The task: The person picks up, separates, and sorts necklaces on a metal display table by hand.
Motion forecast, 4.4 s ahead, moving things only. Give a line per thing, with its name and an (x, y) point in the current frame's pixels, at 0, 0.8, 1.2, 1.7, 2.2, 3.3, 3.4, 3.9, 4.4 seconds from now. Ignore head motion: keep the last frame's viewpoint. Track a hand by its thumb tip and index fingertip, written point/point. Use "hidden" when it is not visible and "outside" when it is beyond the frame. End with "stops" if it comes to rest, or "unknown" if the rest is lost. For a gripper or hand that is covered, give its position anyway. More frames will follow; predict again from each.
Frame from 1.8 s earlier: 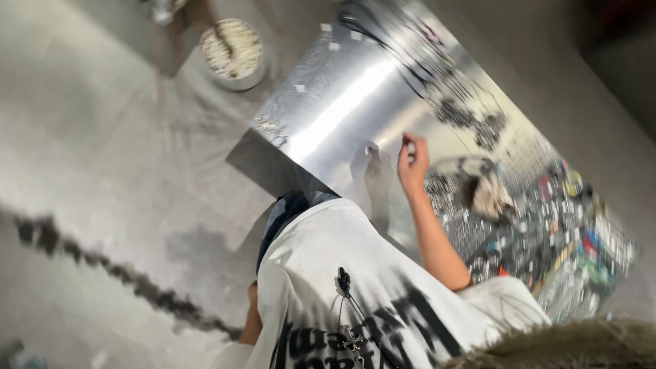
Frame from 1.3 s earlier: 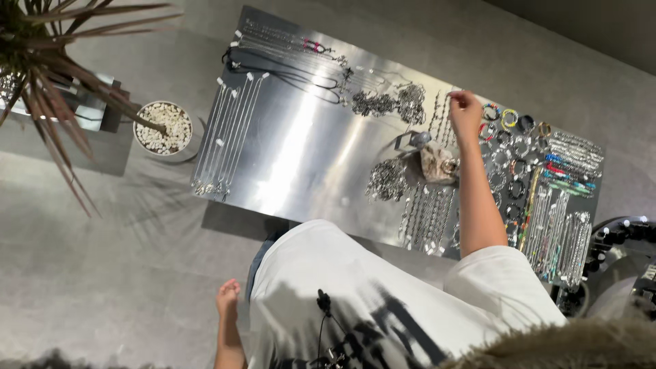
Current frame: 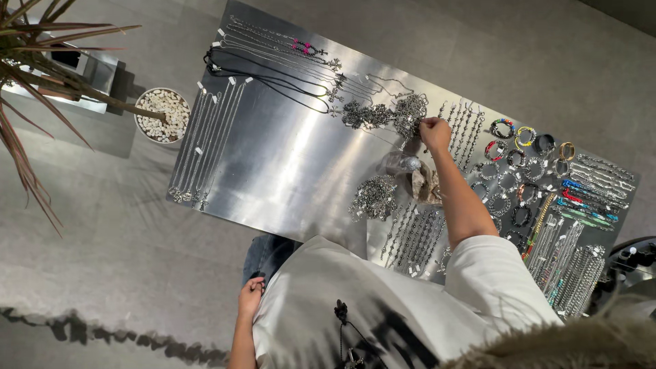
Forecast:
silver chain necklace with ring pendant: (417, 124) (434, 102) (461, 98) (521, 97) (438, 244) outside outside (237, 316) (255, 238)
left hand: (261, 279)/(264, 274) (262, 266)/(266, 261) (337, 181)/(343, 171) (446, 117)/(452, 107) (396, 261)/(394, 247) outside outside (196, 362)/(204, 354) (225, 292)/(227, 282)
right hand: (421, 123)/(424, 119) (454, 97)/(451, 100) (512, 82)/(500, 78) (640, 126)/(636, 123) (484, 257)/(479, 247) (236, 339)/(232, 348) (234, 332)/(225, 335) (279, 234)/(276, 237) (292, 170)/(287, 170)

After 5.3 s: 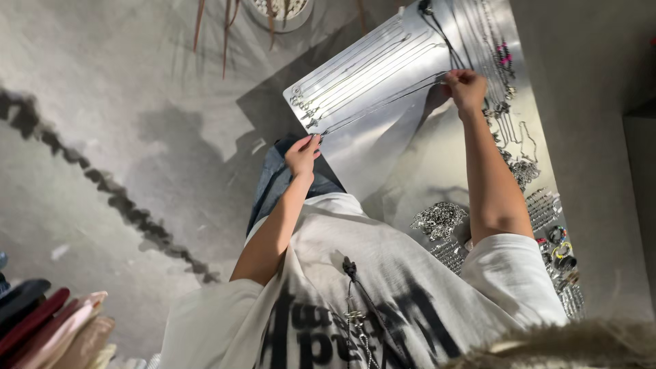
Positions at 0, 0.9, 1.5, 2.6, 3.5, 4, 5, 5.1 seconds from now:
silver chain necklace with ring pendant: (381, 105) (383, 104) (383, 103) (383, 101) (381, 103) (382, 102) (391, 57) (391, 57)
left hand: (316, 139)/(312, 137) (315, 141)/(312, 138) (312, 140)/(310, 137) (313, 140)/(311, 137) (313, 141)/(310, 138) (313, 143)/(309, 139) (277, 181)/(280, 179) (278, 185)/(281, 182)
right hand: (447, 73)/(447, 74) (444, 66)/(446, 67) (444, 62)/(447, 65) (450, 56)/(450, 63) (446, 59)/(447, 64) (449, 60)/(449, 66) (539, 160)/(550, 153) (539, 158)/(551, 152)

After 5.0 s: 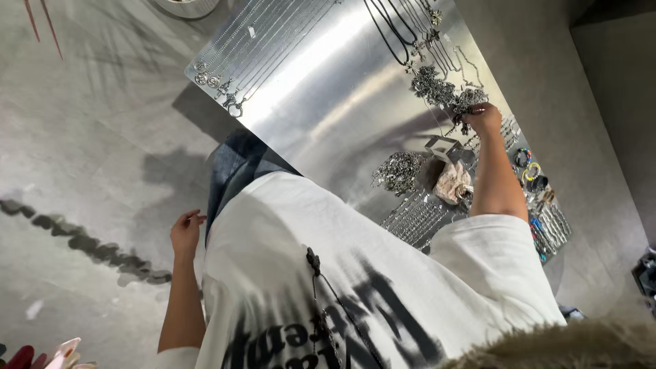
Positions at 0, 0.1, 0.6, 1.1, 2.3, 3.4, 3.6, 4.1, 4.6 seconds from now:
silver chain necklace with dark pointed pendant: (469, 114) (467, 111) (477, 107) (499, 96) (543, 85) (307, 173) (290, 164) (302, 184) (243, 194)
left hand: (194, 217)/(199, 213) (196, 221)/(200, 216) (214, 223)/(216, 220) (217, 208)/(219, 206) (214, 210)/(218, 206) (307, 196)/(308, 173) (281, 195)/(277, 176) (280, 249)/(269, 225) (208, 253)/(208, 234)
right hand: (460, 115)/(470, 104) (460, 113)/(470, 102) (487, 109)/(488, 106) (535, 96)/(541, 87) (616, 79)/(643, 78) (321, 191)/(330, 156) (292, 186)/(288, 167) (303, 152)/(292, 145) (284, 186)/(277, 169)

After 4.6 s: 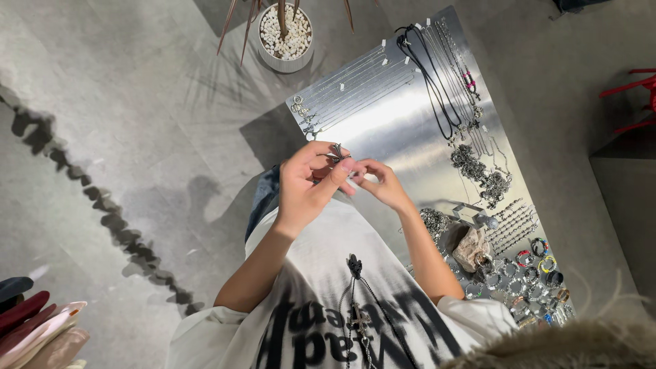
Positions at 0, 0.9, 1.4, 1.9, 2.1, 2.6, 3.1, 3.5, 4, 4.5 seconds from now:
silver chain necklace with dark pointed pendant: (343, 161) (305, 157) (388, 147) (389, 139) stops
left hand: (346, 164)/(345, 156) (256, 164)/(254, 160) (311, 162)/(309, 161) (336, 166)/(334, 169) (336, 167)/(334, 167) (335, 168)/(331, 168) (332, 170)/(330, 172) (333, 169)/(331, 171) (329, 172)/(329, 176) (328, 175)/(330, 176)
right hand: (356, 181)/(354, 167) (348, 153)/(340, 158) (476, 114)/(470, 118) (442, 100)/(443, 99) stops

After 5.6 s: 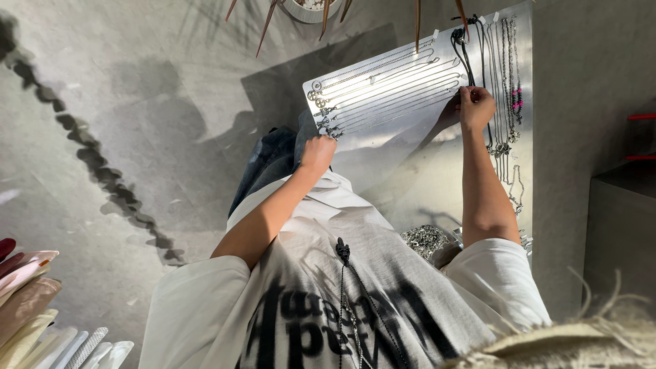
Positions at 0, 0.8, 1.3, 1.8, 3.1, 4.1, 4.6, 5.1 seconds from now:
silver chain necklace with dark pointed pendant: (397, 116) (416, 98) stops
silver pendant necklace with white tag: hidden hidden hidden (518, 209) (560, 229) (627, 226) (622, 258) (596, 245)
left hand: (324, 147)/(327, 150) (320, 151)/(321, 153) (252, 171)/(247, 170) (252, 173)/(254, 174) (247, 155)/(253, 156) (239, 150)/(244, 149) (251, 131)/(255, 130) (421, 158)/(434, 141)
right hand: (464, 87)/(466, 90) (472, 87)/(472, 90) (578, 159)/(580, 156) (512, 205)/(524, 202) (612, 250)/(610, 251) outside outside unknown

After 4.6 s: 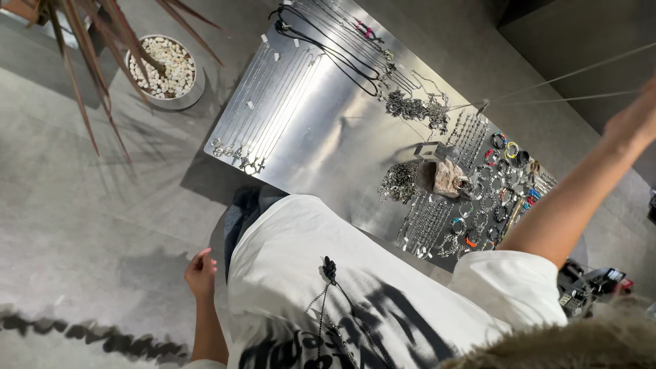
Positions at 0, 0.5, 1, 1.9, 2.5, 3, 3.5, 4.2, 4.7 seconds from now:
silver pendant necklace with white tag: (554, 87) (512, 107) (464, 130) (335, 163) (311, 151) (328, 149) (328, 154) (328, 153) (336, 150)
silver chain necklace with cross pendant: hidden hidden (341, 148) (279, 159) stops
left hand: (207, 252)/(210, 248) (326, 166)/(323, 146) (350, 148)/(353, 146) (335, 171)/(337, 171) (297, 146)/(292, 138) (325, 151)/(324, 146) (318, 149)/(321, 148) stops

